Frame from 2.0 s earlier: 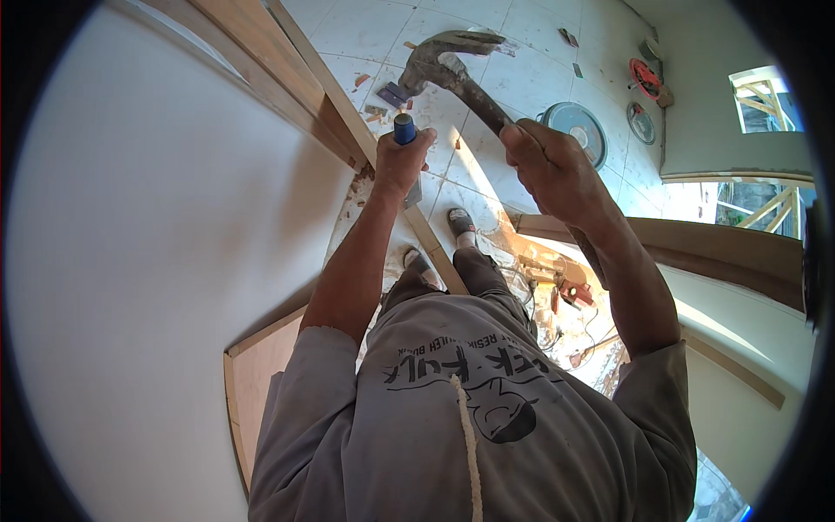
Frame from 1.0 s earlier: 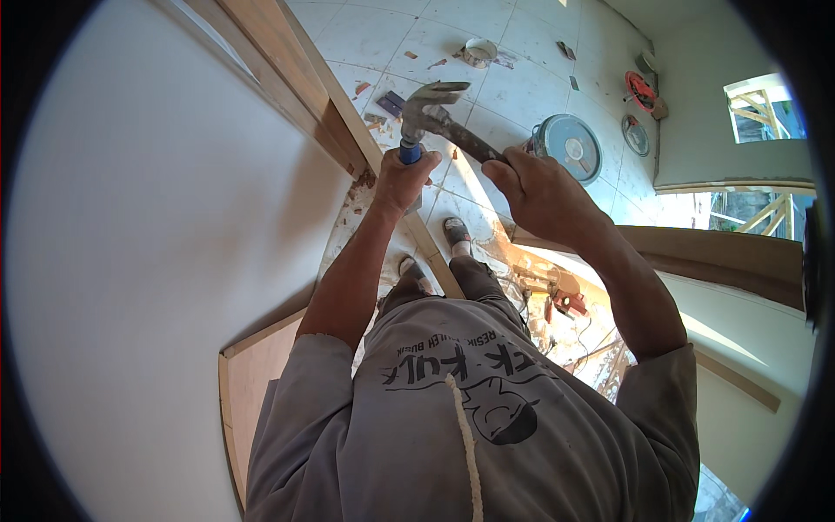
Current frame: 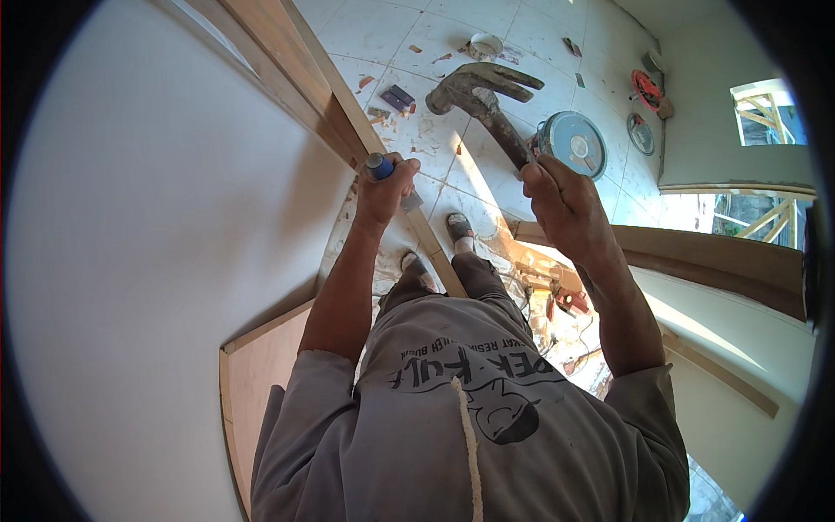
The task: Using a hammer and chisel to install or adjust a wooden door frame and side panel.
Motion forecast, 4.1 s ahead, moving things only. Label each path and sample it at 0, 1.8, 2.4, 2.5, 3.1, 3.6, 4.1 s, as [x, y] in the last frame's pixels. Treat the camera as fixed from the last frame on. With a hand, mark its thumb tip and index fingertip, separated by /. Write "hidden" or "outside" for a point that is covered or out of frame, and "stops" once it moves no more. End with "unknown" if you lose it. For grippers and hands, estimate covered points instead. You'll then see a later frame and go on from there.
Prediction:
claw hammer: [509, 138] [541, 143] [531, 149] [532, 150] [530, 156] stops
blue-handled chisel: [390, 180] [442, 161] [379, 174] [381, 172] [386, 171] stops
left hand: [417, 163]/[404, 182] [470, 155]/[455, 165] [396, 146]/[385, 167] [399, 144]/[388, 165] [408, 144]/[393, 162] stops
right hand: [526, 169]/[539, 194] [555, 173]/[555, 198] [543, 177]/[546, 201] [546, 178]/[547, 203] [542, 185]/[543, 205] stops

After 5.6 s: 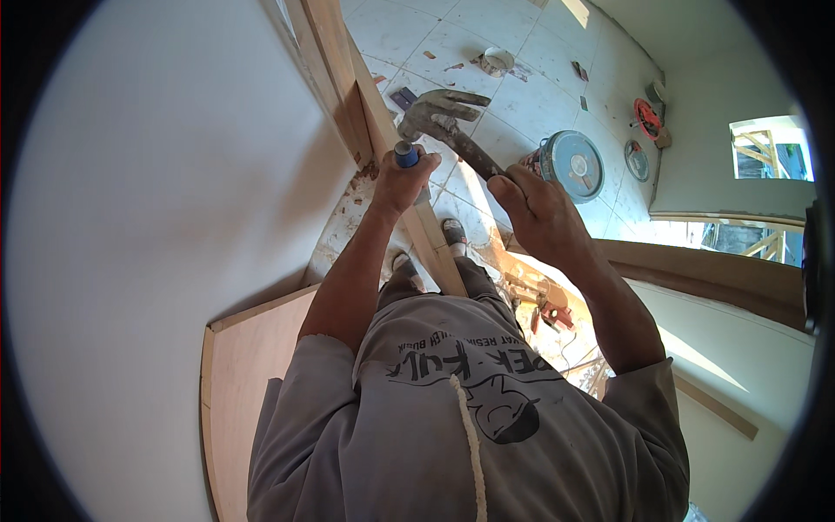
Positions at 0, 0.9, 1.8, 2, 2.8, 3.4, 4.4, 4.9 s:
claw hammer: [476, 157] [518, 203] [546, 227] [539, 237] [511, 183] [511, 194] stops
blue-handled chisel: [411, 172] [405, 171] [405, 137] [392, 124] [409, 119] [409, 132] [429, 137] [439, 131]
left hand: [435, 156]/[422, 174] [422, 147]/[412, 168] [421, 93]/[410, 119] [405, 75]/[393, 105] [405, 73]/[404, 94] [421, 84]/[415, 105] [448, 98]/[440, 121] [461, 96]/[451, 117]
right hand: [493, 181]/[515, 198] [520, 206]/[519, 232] [543, 224]/[542, 244] [536, 236]/[538, 257] [504, 185]/[512, 204] [505, 195]/[514, 213] stops

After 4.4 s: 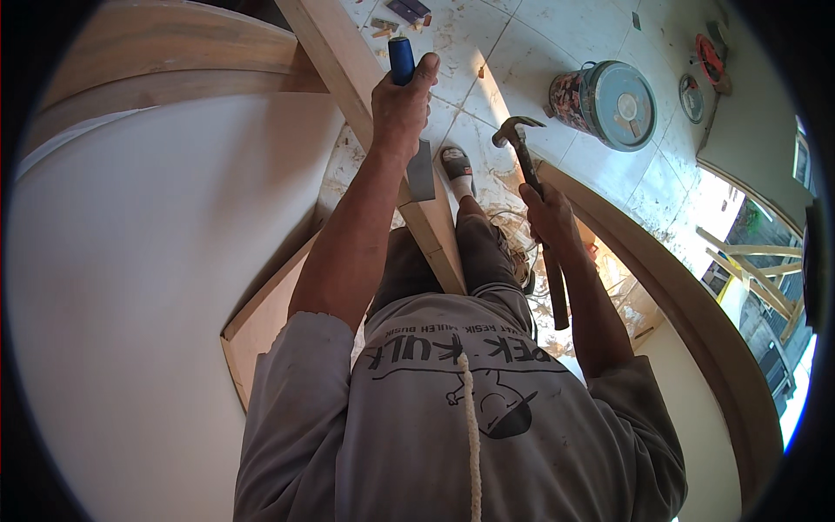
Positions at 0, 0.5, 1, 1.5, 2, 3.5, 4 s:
claw hammer: [532, 183] [530, 183] [541, 192] [557, 179] [603, 115] [598, 111] [582, 88]
blue-handled chisel: [411, 117] [423, 112] [443, 117] [460, 124] stops
left hand: [437, 56]/[429, 85] [456, 55]/[444, 82] [487, 69]/[466, 93] [513, 88]/[484, 102] [507, 87]/[477, 105] [512, 97]/[482, 109] [514, 96]/[484, 106]
right hand: [523, 186]/[530, 203] [523, 187]/[531, 206] [533, 194]/[536, 212] [550, 179]/[551, 200] [595, 117]/[590, 139] [598, 107]/[587, 131] [584, 82]/[586, 118]

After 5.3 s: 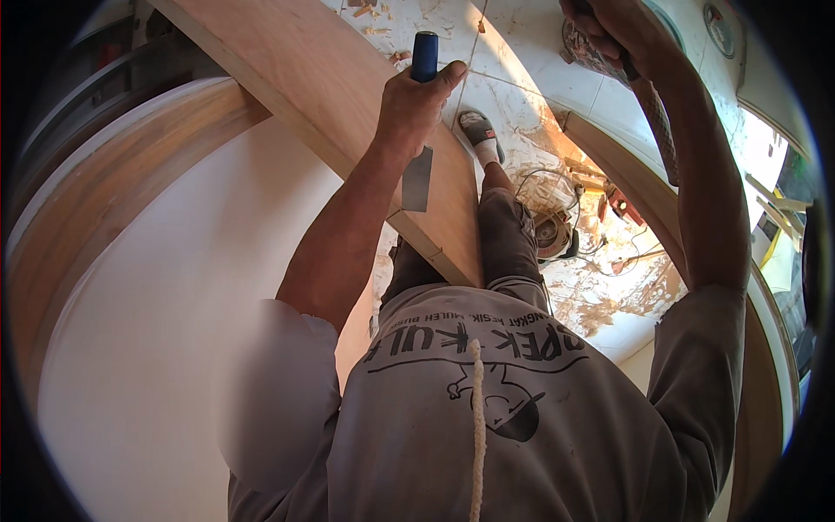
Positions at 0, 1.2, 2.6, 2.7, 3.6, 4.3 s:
claw hammer: [624, 55] [643, 43] [526, 31] [532, 32] [419, 17] [278, 26]
blue-handled chisel: [420, 120] [429, 121] [419, 128] [416, 129] [356, 148] [346, 148]
left hand: [464, 68]/[443, 94] [474, 69]/[458, 94] [463, 75]/[444, 107] [460, 78]/[442, 109] [359, 86]/[365, 112] [336, 85]/[346, 105]
right hand: outside/[582, 29] outside/[604, 5] [529, 33]/[573, 77] [537, 33]/[576, 85] [416, 35]/[498, 62] [289, 5]/[386, 17]

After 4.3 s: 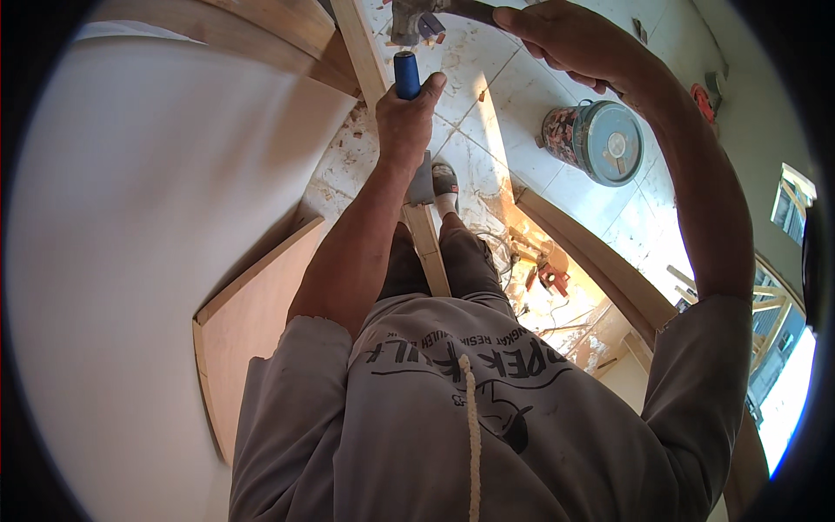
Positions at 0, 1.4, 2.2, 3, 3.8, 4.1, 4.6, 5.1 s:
claw hammer: [485, 13] [476, 17] [615, 60] [616, 83] [620, 83] [498, 19] [616, 82] [619, 111]
blue-handled chisel: [412, 125] [413, 133] [422, 129] [429, 136] [421, 146] [420, 147] [419, 151] [421, 161]
left hand: [441, 74]/[431, 94] [441, 80]/[430, 100] [449, 83]/[440, 101] [457, 92]/[449, 115] [447, 100]/[438, 124] [445, 102]/[436, 126] stops
right hand: [506, 10]/[548, 57] [492, 14]/[535, 53] outside/[546, 10] [554, 10]/[567, 47] outside/[578, 27] [516, 14]/[549, 62] outside/[568, 33] [544, 13]/[570, 66]

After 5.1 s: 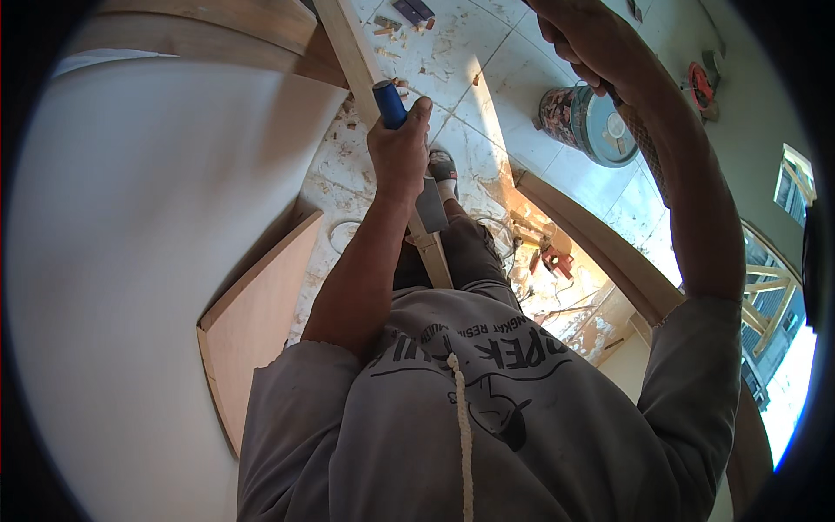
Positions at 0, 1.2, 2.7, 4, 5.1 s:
claw hammer: [613, 91] hidden [476, 4] [593, 44] [467, 23]
blue-handled chisel: [410, 154] [400, 128] [408, 126] [408, 126] [407, 139]
left hand: [428, 96]/[417, 118] [420, 82]/[415, 106] [427, 79]/[425, 93] [433, 80]/[426, 95] [433, 96]/[416, 114]
right hand: outside/[558, 46] outside/[561, 35] [491, 11]/[536, 42] outside [478, 25]/[525, 56]

